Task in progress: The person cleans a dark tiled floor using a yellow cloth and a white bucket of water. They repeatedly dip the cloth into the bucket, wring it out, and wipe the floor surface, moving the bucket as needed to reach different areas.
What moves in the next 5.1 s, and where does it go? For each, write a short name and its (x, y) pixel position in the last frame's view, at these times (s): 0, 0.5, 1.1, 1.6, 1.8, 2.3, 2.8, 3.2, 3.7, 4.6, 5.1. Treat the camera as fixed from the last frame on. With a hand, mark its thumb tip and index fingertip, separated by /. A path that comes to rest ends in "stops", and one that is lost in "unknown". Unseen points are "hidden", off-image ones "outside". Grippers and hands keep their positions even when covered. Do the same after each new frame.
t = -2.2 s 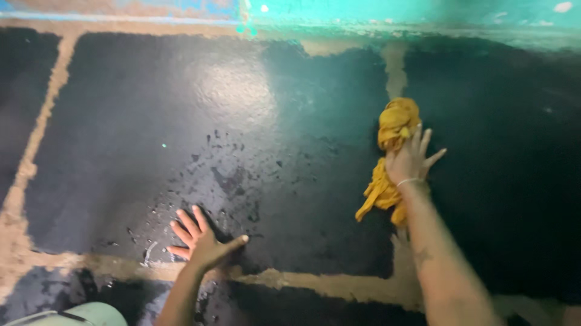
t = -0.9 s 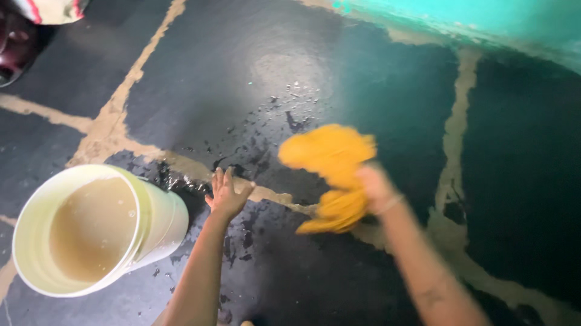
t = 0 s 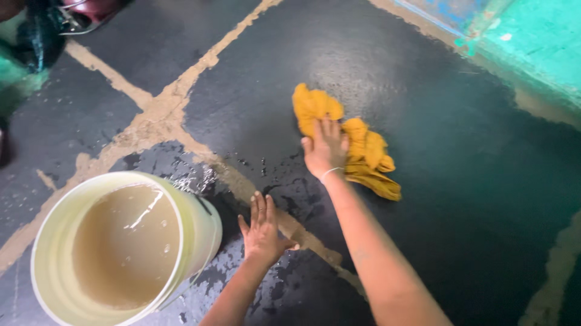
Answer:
yellow cloth: (347, 142) (284, 181) (424, 308) (331, 237) (278, 211) (397, 178) (538, 256) (487, 273) (323, 251) (392, 200) (454, 184)
left hand: (295, 249)/(265, 195) (292, 253)/(230, 223) (302, 272)/(262, 228) (318, 307)/(277, 232) (317, 303)/(278, 229) (314, 296)/(281, 221) (314, 285)/(281, 211) (316, 280)/(281, 208) (315, 283)/(284, 211) (314, 287)/(277, 211) (314, 287)/(277, 213)
right hand: (305, 141)/(318, 120) (270, 214)/(255, 200) outside (344, 204)/(345, 178) (292, 220)/(289, 192) (409, 179)/(413, 159) (537, 280)/(566, 269) (447, 278)/(481, 276) (339, 230)/(335, 226) (331, 183)/(350, 163) (443, 168)/(455, 149)

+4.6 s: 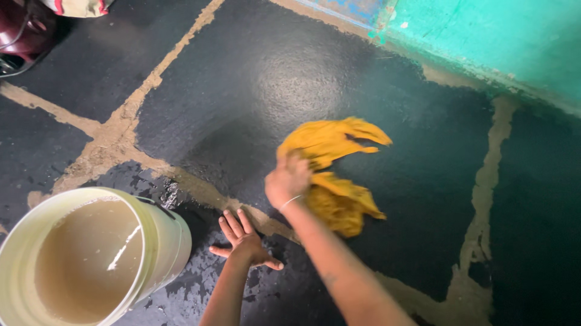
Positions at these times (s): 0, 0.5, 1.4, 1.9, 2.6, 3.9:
yellow cloth: (334, 172) (383, 146) (477, 259) (468, 268) (473, 265) (526, 231)
large white water bucket: (86, 258) (86, 258) (86, 258) (87, 276) (345, 219) (565, 167)
left hand: (283, 269)/(235, 210) (283, 268)/(235, 211) (221, 248)/(196, 221) (161, 269)/(152, 266) (397, 263)/(398, 260) outside/(566, 233)
right hand: (278, 172)/(290, 149) (370, 135)/(376, 117) (461, 251)/(490, 236) (431, 262)/(477, 244) (448, 266)/(482, 240) (518, 202)/(541, 184)

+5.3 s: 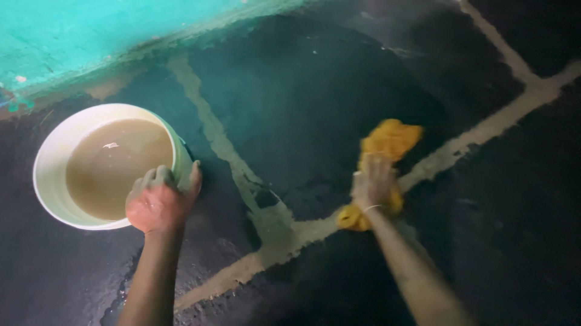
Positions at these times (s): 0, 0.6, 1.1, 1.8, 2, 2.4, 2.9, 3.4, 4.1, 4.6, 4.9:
yellow cloth: (381, 172) (272, 223) (334, 198) (327, 187) (305, 177) (253, 109) (283, 49) (366, 45) (365, 104) (269, 136) (316, 128)
large white water bucket: (111, 167) (111, 174) (125, 160) stops
left hand: (196, 165)/(170, 183) (203, 184)/(167, 175) (203, 186)/(187, 174) (267, 170)/(260, 152) (259, 153)/(247, 136) (262, 149)/(226, 129) (264, 152)/(222, 130) (260, 148)/(218, 125) (257, 141)/(215, 120) (251, 138)/(214, 119) (252, 144)/(232, 132)
right hand: (358, 174)/(370, 153) (258, 235)/(247, 214) (368, 195)/(367, 175) (302, 186)/(312, 165) (268, 191)/(259, 176) (237, 108)/(223, 95) (274, 38)/(271, 24) (365, 47)/(375, 32) (342, 99)/(356, 93) (273, 151)/(263, 137) (327, 134)/(321, 117)

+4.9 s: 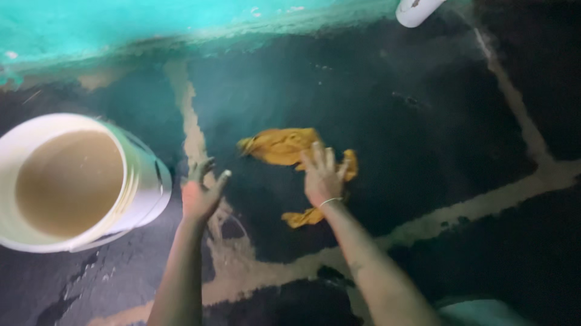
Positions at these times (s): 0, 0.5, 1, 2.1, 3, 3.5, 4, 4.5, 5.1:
yellow cloth: (300, 163) (421, 224) (406, 236) (376, 186) (279, 159) (284, 165) (469, 115) (439, 176) (298, 75)
large white water bucket: (77, 183) (80, 187) (142, 218) (255, 155) (277, 168) (265, 184) (204, 180) stops
left hand: (225, 174)/(209, 157) (155, 196)/(132, 195) (203, 223)/(199, 222) (283, 210)/(271, 200) (284, 227)/(275, 219) (270, 229)/(260, 211) (329, 206)/(315, 181) (333, 185)/(306, 143) (348, 178)/(318, 145)
right hand: (311, 171)/(307, 153) (395, 245)/(426, 220) (386, 269)/(406, 230) (384, 198)/(391, 155) (288, 151)/(281, 121) (279, 152)/(276, 110) (487, 129)/(493, 91) (438, 210)/(450, 178) (291, 92)/(288, 74)

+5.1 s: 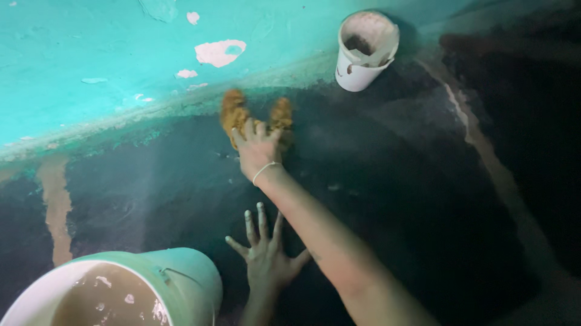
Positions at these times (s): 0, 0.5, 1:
yellow cloth: (256, 122) (392, 94) (579, 225)
small cracked white container: (366, 51) (407, 40) (396, 33)
left hand: (314, 249)/(279, 208) (301, 246)/(267, 208) (290, 240)/(255, 207)
right hand: (250, 143)/(244, 123) (396, 107)/(400, 101) (505, 193)/(526, 199)

